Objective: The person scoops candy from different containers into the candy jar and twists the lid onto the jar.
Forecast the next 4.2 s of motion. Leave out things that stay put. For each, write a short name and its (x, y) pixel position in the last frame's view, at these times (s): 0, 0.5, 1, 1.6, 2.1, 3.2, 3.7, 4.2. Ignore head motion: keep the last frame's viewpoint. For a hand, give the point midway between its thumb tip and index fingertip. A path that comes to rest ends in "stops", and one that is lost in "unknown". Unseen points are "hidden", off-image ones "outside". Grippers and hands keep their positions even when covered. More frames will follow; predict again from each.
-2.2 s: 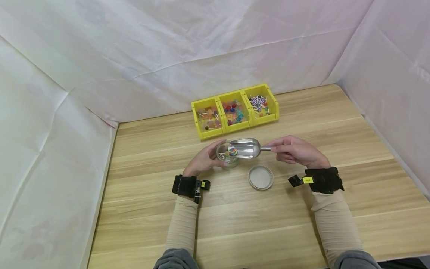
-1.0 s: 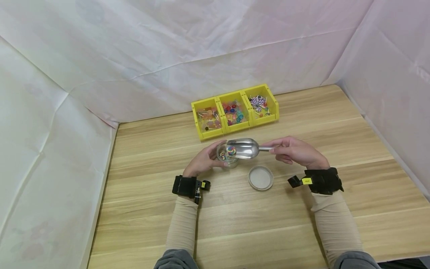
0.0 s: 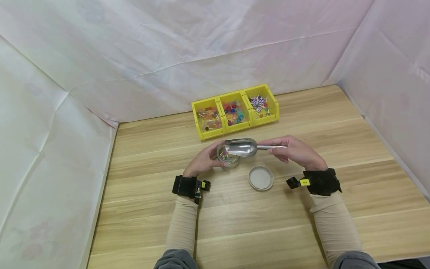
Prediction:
metal scoop: (246, 147) (246, 147) (248, 146) (248, 149) (247, 146) (247, 146) (249, 142) (263, 123)
right hand: (264, 149) (264, 149) (265, 148) (269, 154) (268, 152) (276, 157) (276, 154) (284, 141)

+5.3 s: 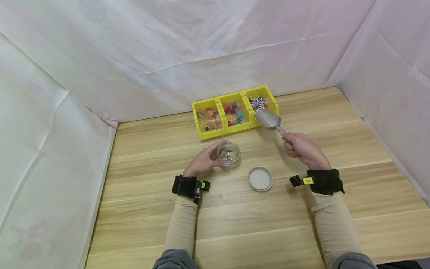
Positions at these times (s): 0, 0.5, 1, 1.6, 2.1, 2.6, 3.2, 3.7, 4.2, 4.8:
metal scoop: (270, 120) (270, 121) (271, 120) (267, 116) (264, 111) stops
right hand: (283, 138) (283, 138) (283, 137) (275, 130) (271, 124) (268, 123) (270, 128) (277, 140) (268, 158) (256, 174)

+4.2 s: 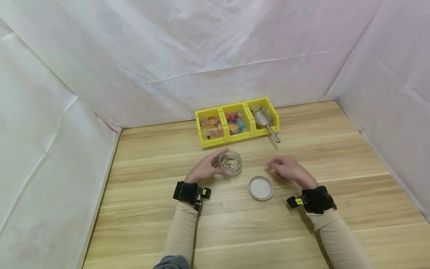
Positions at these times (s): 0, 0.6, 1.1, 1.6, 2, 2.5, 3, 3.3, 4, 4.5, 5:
round beige jar lid: (261, 188) (261, 188) (259, 189) (254, 174) (255, 155) (245, 152) (236, 153) (232, 155) (230, 159) stops
right hand: (269, 167) (256, 182) (252, 189) (250, 169) (256, 153) (249, 151) (241, 157) (237, 163) (234, 167) (231, 163) (229, 160)

